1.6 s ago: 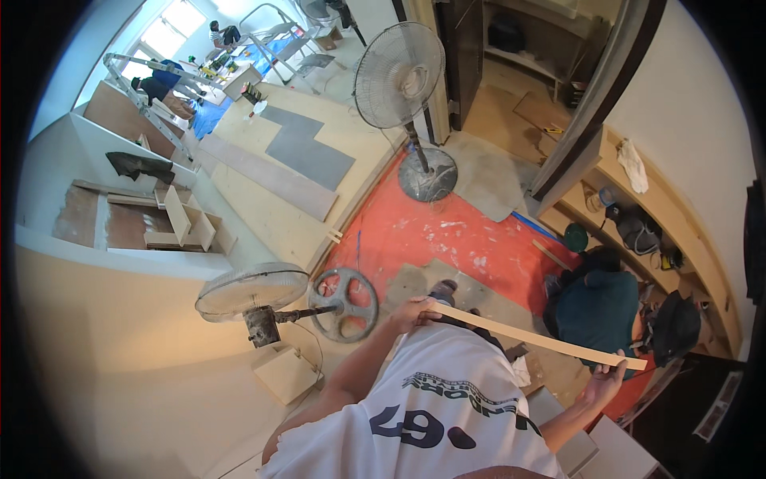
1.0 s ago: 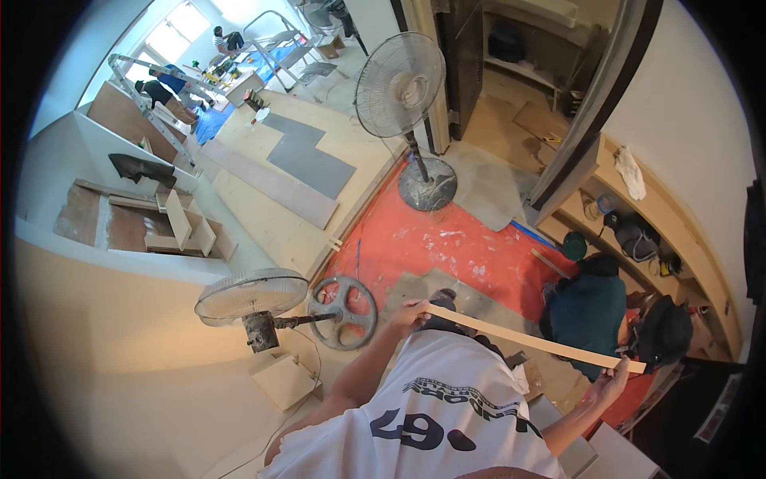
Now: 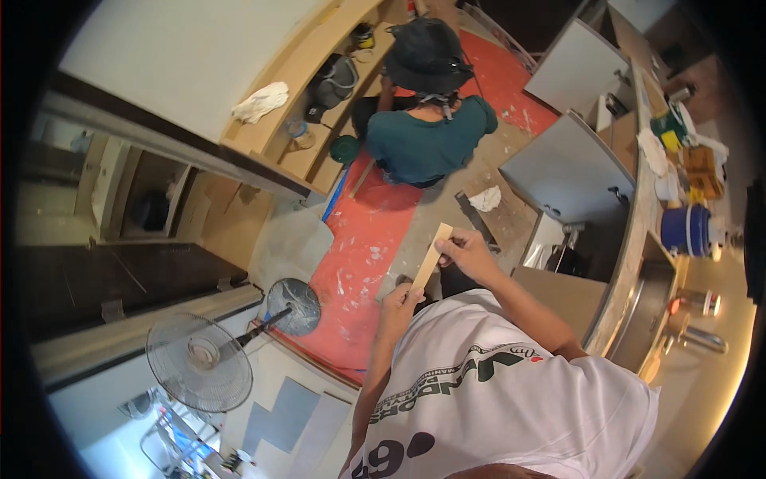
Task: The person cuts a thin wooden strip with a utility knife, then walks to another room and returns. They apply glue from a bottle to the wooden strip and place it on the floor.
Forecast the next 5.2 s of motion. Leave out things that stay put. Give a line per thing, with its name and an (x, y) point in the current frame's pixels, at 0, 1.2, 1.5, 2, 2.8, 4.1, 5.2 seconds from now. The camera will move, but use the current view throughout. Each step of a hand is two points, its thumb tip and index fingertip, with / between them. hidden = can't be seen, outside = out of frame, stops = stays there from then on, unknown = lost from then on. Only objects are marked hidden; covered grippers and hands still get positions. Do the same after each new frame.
thin wooden strip: (425, 269) (420, 246) (416, 226) (432, 222) (421, 247) (409, 315) (374, 325)
left hand: (419, 291)/(418, 294) (421, 255)/(418, 268) (418, 235)/(414, 246) (432, 217)/(426, 227) (424, 248)/(419, 259) (417, 323)/(422, 326) (384, 324)/(393, 321)
right hand: (440, 241)/(441, 250) (562, 118)/(563, 127) (560, 118)/(564, 125) (558, 117)/(562, 126) (554, 122)/(559, 136) (484, 222)/(486, 224) (356, 190)/(360, 192)

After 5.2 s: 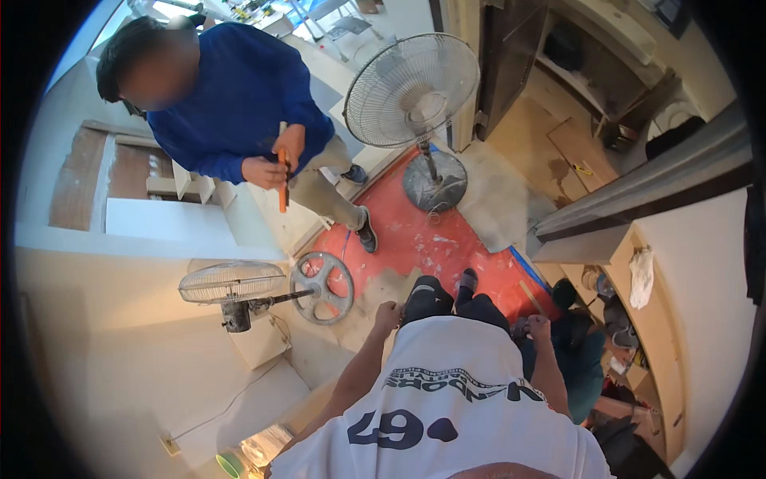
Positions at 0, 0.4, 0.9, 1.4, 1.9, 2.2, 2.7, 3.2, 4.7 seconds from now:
thin wooden strip: (405, 295) (430, 264) (458, 228) (436, 211) (405, 246) (393, 252) (338, 228) (310, 229) (226, 117)
left hand: (402, 306)/(402, 314) (427, 272)/(424, 278) (451, 235)/(449, 238) (434, 224)/(431, 226) (414, 257)/(418, 262) (399, 261)/(406, 267) (343, 237)/(347, 243) (312, 238)/(314, 243) (225, 122)/(227, 125)
right hand: (529, 318)/(526, 321) (531, 292)/(528, 297) (523, 288)/(526, 294) (540, 226)/(539, 229) (531, 202)/(531, 208) (521, 207)/(522, 211) (490, 215)/(491, 219) (429, 216)/(436, 220) (320, 114)/(327, 118)

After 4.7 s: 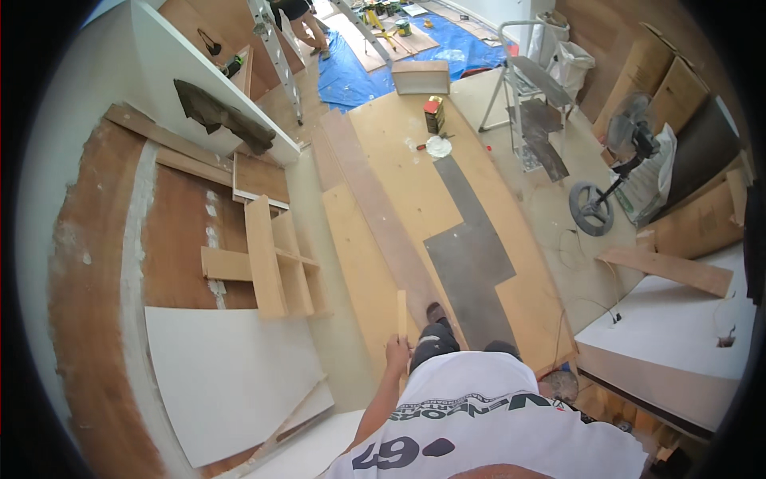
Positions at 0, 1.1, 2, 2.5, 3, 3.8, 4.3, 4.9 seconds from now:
thin wooden strip: (402, 321) (376, 218) (323, 138) (329, 125) (328, 90) (303, 88) (319, 97) (331, 89)
left hand: (404, 337)/(406, 343) (380, 226)/(379, 235) (325, 142)/(328, 146) (327, 126)/(326, 130) (327, 92)/(328, 96) (304, 89)/(305, 92) (318, 96)/(317, 100) (332, 88)/(332, 94)
right hand: (527, 374)/(530, 377) (522, 184)/(522, 188) (452, 143)/(451, 146) (427, 101)/(426, 102) (424, 76)/(423, 77) (396, 72)/(398, 75) (389, 59)/(395, 59) (408, 67)/(412, 71)

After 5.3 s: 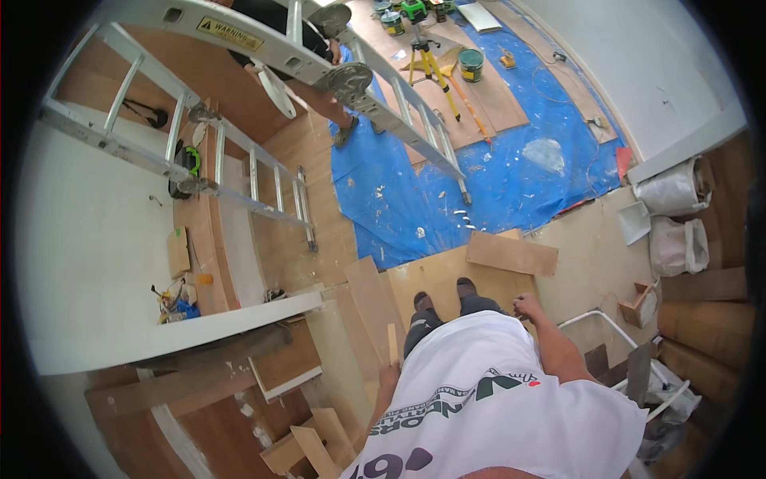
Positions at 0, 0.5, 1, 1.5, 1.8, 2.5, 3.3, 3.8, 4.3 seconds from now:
thin wooden strip: (393, 350) (400, 349) (401, 352) (401, 355) (396, 366) (374, 392) (370, 411) (350, 405) (362, 410)
left hand: (398, 363)/(396, 367) (406, 359)/(406, 363) (406, 362)/(407, 367) (405, 367)/(406, 372) (403, 378)/(406, 383) (384, 399)/(387, 402) (370, 417)/(374, 419) (358, 407)/(362, 409) (365, 410)/(373, 411)
right hand: (513, 303)/(512, 302) (519, 297)/(518, 299) (513, 301)/(513, 303) (508, 299)/(509, 298) (486, 299)/(488, 282) (481, 318)/(486, 319) (436, 310)/(439, 307) (313, 298)/(317, 290) (203, 273)/(206, 281)

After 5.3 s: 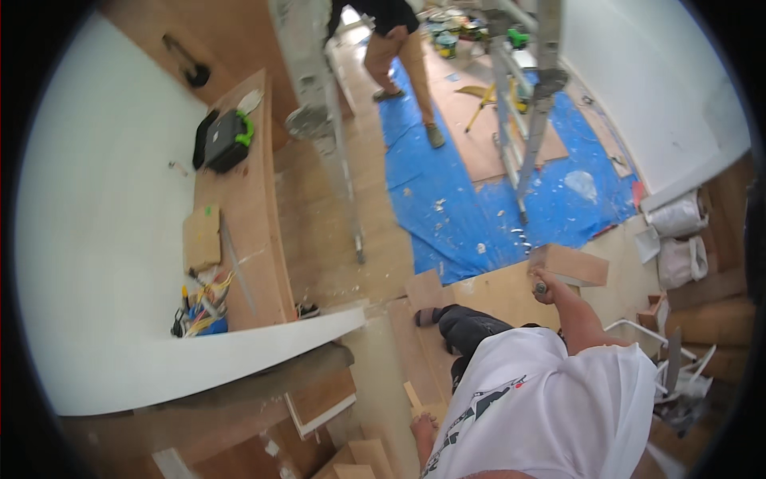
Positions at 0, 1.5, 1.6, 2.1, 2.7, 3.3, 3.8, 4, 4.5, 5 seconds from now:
thin wooden strip: (414, 401) (472, 281) (484, 261) (484, 282) (566, 347) (579, 441) (582, 473) outside outside outside
clear bottle of amber glue: (540, 285) (581, 315) (582, 312) (568, 334) (573, 419) outside outside outside outside outside
left hand: (428, 412)/(430, 416) (467, 301)/(466, 310) (476, 278)/(474, 286) (479, 286)/(476, 293) (556, 350)/(545, 353) (580, 437)/(571, 435) (586, 470)/(579, 467) outside outside outside
right hand: (535, 269)/(535, 277) (591, 297)/(580, 303) (593, 295)/(580, 299) (581, 330)/(574, 326) (577, 422)/(576, 414) outside outside outside outside outside

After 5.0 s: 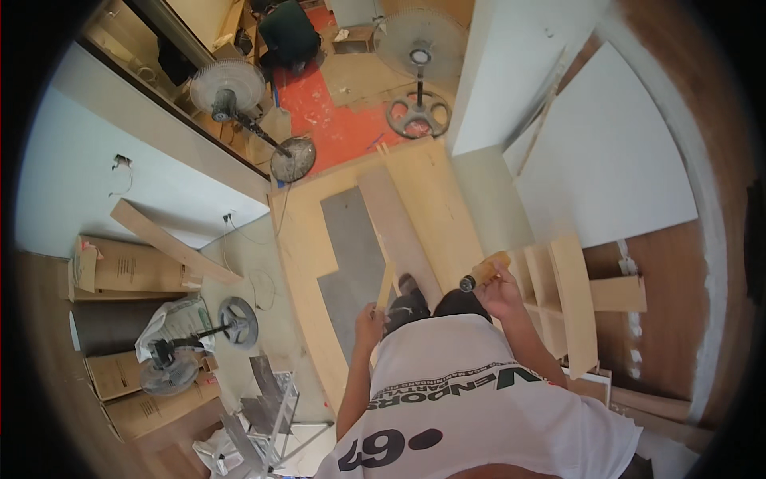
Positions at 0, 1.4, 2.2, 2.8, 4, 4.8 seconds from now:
thin wooden strip: (383, 292) (307, 101) (290, 102) (260, 77) (186, 123) (161, 173)
clear bottle of amber glue: (485, 271) (343, 48) (301, 34) (250, 48) (180, 98) (176, 120)
left hand: (381, 309)/(383, 309) (305, 105)/(309, 107) (293, 101)/(293, 103) (262, 78)/(263, 79) (189, 118)/(192, 118) (161, 171)/(164, 171)
right hand: (497, 259)/(485, 258) (346, 41)/(342, 45) (295, 31)/(295, 36) (246, 46)/(246, 50) (178, 96)/(178, 100) (174, 117)/(175, 121)

